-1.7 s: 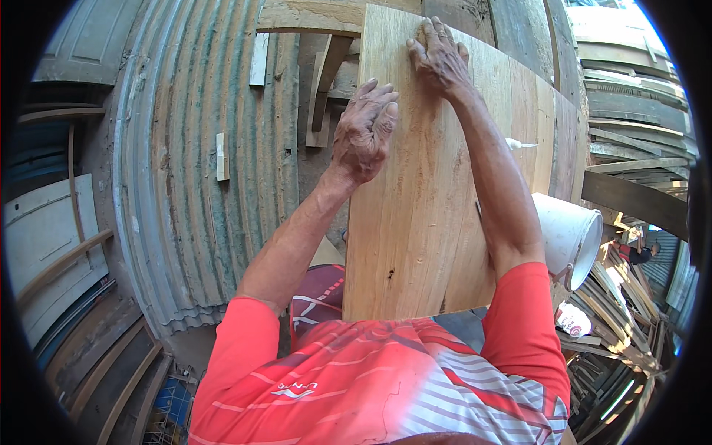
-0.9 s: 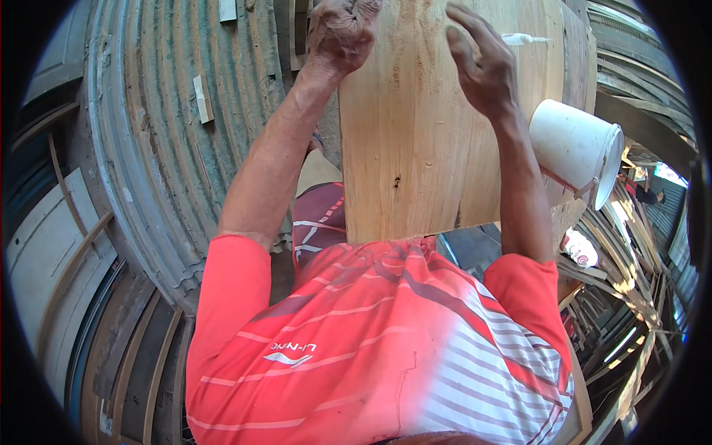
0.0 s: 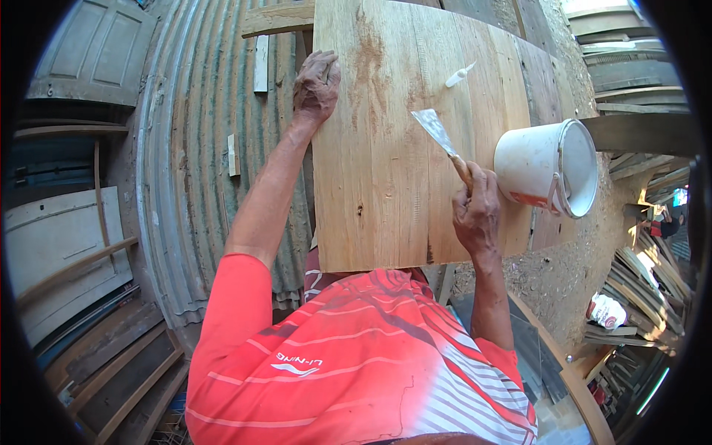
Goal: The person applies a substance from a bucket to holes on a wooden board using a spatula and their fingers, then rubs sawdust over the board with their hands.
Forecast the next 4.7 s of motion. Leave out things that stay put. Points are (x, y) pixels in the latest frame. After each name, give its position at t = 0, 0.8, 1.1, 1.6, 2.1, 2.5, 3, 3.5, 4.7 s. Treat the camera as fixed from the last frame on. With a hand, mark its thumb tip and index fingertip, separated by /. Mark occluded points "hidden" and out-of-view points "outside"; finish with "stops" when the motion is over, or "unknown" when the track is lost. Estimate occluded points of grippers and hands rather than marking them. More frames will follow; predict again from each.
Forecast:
metal putty knife with wooden handle: (447, 146) (377, 66) (394, 6) (399, 74) (394, 108) (401, 95) (385, 90) (394, 126) (430, 100)
left hand: (337, 65)/(334, 55) (347, 73)/(346, 62) (350, 72)/(351, 61) (342, 61)/(349, 57) stops
right hand: (464, 182)/(470, 158) (403, 74)/(405, 70) (406, 15)/(403, 10) (425, 82)/(415, 72) (422, 112)/(413, 101) (430, 113)/(424, 103) (412, 108)/(405, 98) (430, 144)/(413, 130) (449, 128)/(448, 115)

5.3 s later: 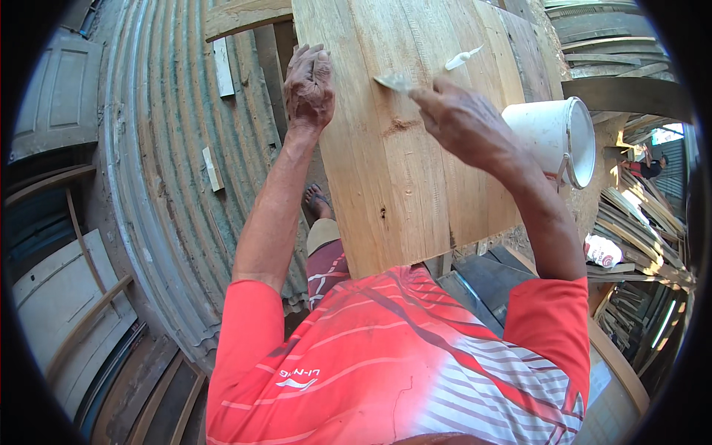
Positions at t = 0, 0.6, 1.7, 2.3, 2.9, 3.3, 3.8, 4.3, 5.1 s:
metal putty knife with wooden handle: (403, 87) (464, 134) (417, 134) (420, 196) (419, 205) (418, 207) (437, 194) stops
left hand: (323, 55)/(323, 50) (339, 79)/(327, 62) (389, 154)/(375, 122) (363, 216)/(349, 186) (336, 199)/(341, 187) (356, 200)/(316, 178) (378, 194)/(322, 163) (365, 192)/(319, 162) (368, 191)/(320, 161)
right hand: (431, 111)/(426, 103) (488, 158)/(483, 139) (441, 140)/(425, 130) (441, 201)/(432, 186) (441, 212)/(435, 197) (442, 216)/(437, 202) (451, 212)/(453, 197) (377, 233)/(381, 201) (374, 221)/(380, 186)

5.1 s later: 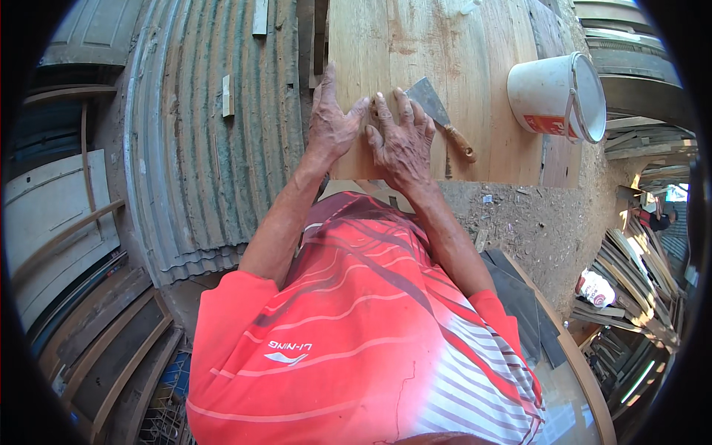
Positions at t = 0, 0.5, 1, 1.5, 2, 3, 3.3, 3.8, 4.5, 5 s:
metal putty knife with wooden handle: (438, 115) (438, 115) (438, 115) (438, 115) (438, 115) (438, 115) (438, 115) (442, 110) (389, 112) (480, 158)
left hand: (370, 102)/(330, 66) (376, 105)/(333, 64) (372, 107)/(336, 65) (360, 97)/(325, 68) (356, 97)/(353, 90) (362, 97)/(357, 91) (362, 98)/(358, 91) (362, 102)/(328, 67) (365, 118)/(381, 86) (350, 121)/(352, 88)
right hand: (370, 135)/(382, 98) (372, 146)/(384, 110) (374, 140)/(383, 104) (373, 151)/(380, 114) (370, 145)/(384, 108) (368, 136)/(386, 99) (368, 141)/(384, 105) (451, 138)/(456, 119) (397, 146)/(396, 120) (473, 187)/(481, 171)

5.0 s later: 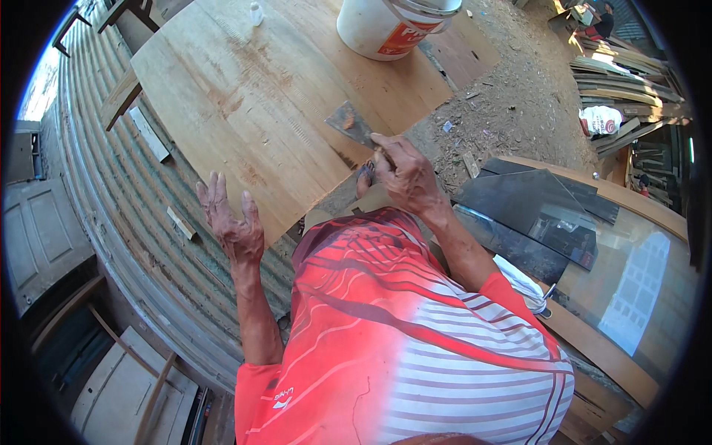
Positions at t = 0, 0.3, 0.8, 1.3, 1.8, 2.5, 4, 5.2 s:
metal putty knife with wooden handle: (359, 130) (473, 106) (478, 87) (459, 83) (464, 89) (460, 91) (445, 63) (447, 60)
left hand: (244, 194)/(222, 173) (330, 152)/(320, 124) (384, 113)/(379, 87) (388, 112)/(383, 90) (398, 116)/(395, 90) (434, 113)/(431, 88) (335, 126)/(334, 117) (319, 123)/(317, 110)
right hand: (382, 155)/(377, 136) (479, 129)/(480, 115) (483, 113)/(484, 96) (464, 108)/(467, 93) (468, 116)/(473, 104) (471, 110)/(470, 102) (442, 84)/(447, 77) (435, 80)/(445, 64)

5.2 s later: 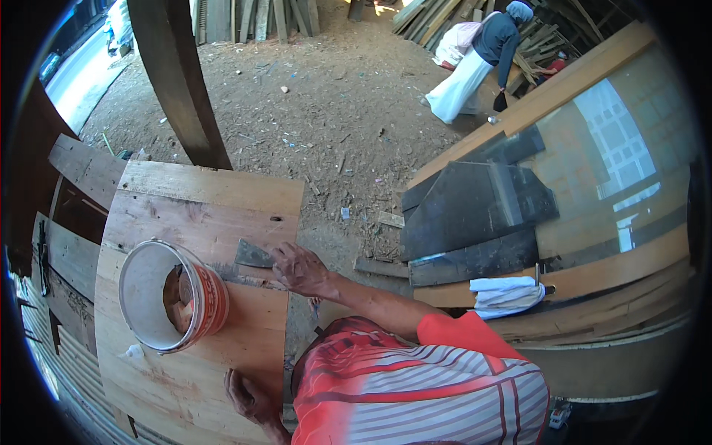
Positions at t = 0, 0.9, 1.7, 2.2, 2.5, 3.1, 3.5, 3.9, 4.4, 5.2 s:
metal putty knife with wooden handle: (263, 258) (255, 353) (213, 392) (186, 404) (186, 408) (169, 397) (169, 398) (185, 396) (194, 390) (190, 380)
left hand: (241, 383)/(232, 374) (200, 437)/(194, 439) (197, 435)/(193, 430) (195, 434)/(191, 429) (194, 433)/(190, 427) (223, 414)/(201, 415) (256, 412)/(226, 407) (257, 412)/(225, 409) (283, 424)/(265, 416) outside/(214, 444)
right hand: (276, 272)/(269, 249) (269, 357)/(253, 346) (220, 387)/(206, 384) (181, 396)/(183, 394) (181, 399)/(184, 397) (167, 392)/(168, 386) (170, 396)/(168, 388) (180, 391)/(183, 385) (191, 387)/(193, 382) (191, 375)/(193, 372)

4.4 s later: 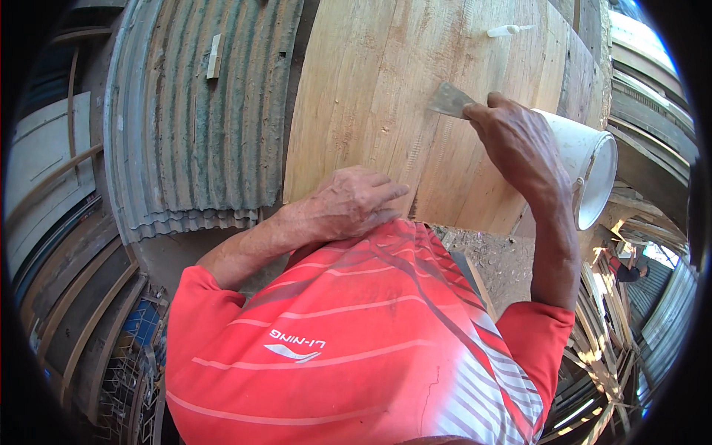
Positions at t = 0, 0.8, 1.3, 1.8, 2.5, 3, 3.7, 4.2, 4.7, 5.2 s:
metal putty knife with wooden handle: (461, 106) (472, 103) (452, 72) (456, 35) (477, 69) (444, 31) (469, 115) (460, 116) (486, 133) (481, 141)
left hand: (392, 218)/(404, 193) (321, 99)/(323, 80) (320, 87)/(319, 73) (325, 84)/(325, 71) (323, 87)/(325, 75) (322, 88)/(324, 76) (324, 90)/(326, 77) (321, 91)/(322, 78) (328, 95)/(331, 76) (411, 158)/(415, 107)
right hand: (480, 116)/(476, 114) (492, 123)/(484, 116) (474, 93)/(471, 89) (476, 44)/(472, 38) (495, 83)/(493, 91) (458, 41)/(466, 52) (484, 126)/(487, 132) (479, 139)/(479, 140) (498, 166)/(495, 149) (495, 168)/(492, 143)

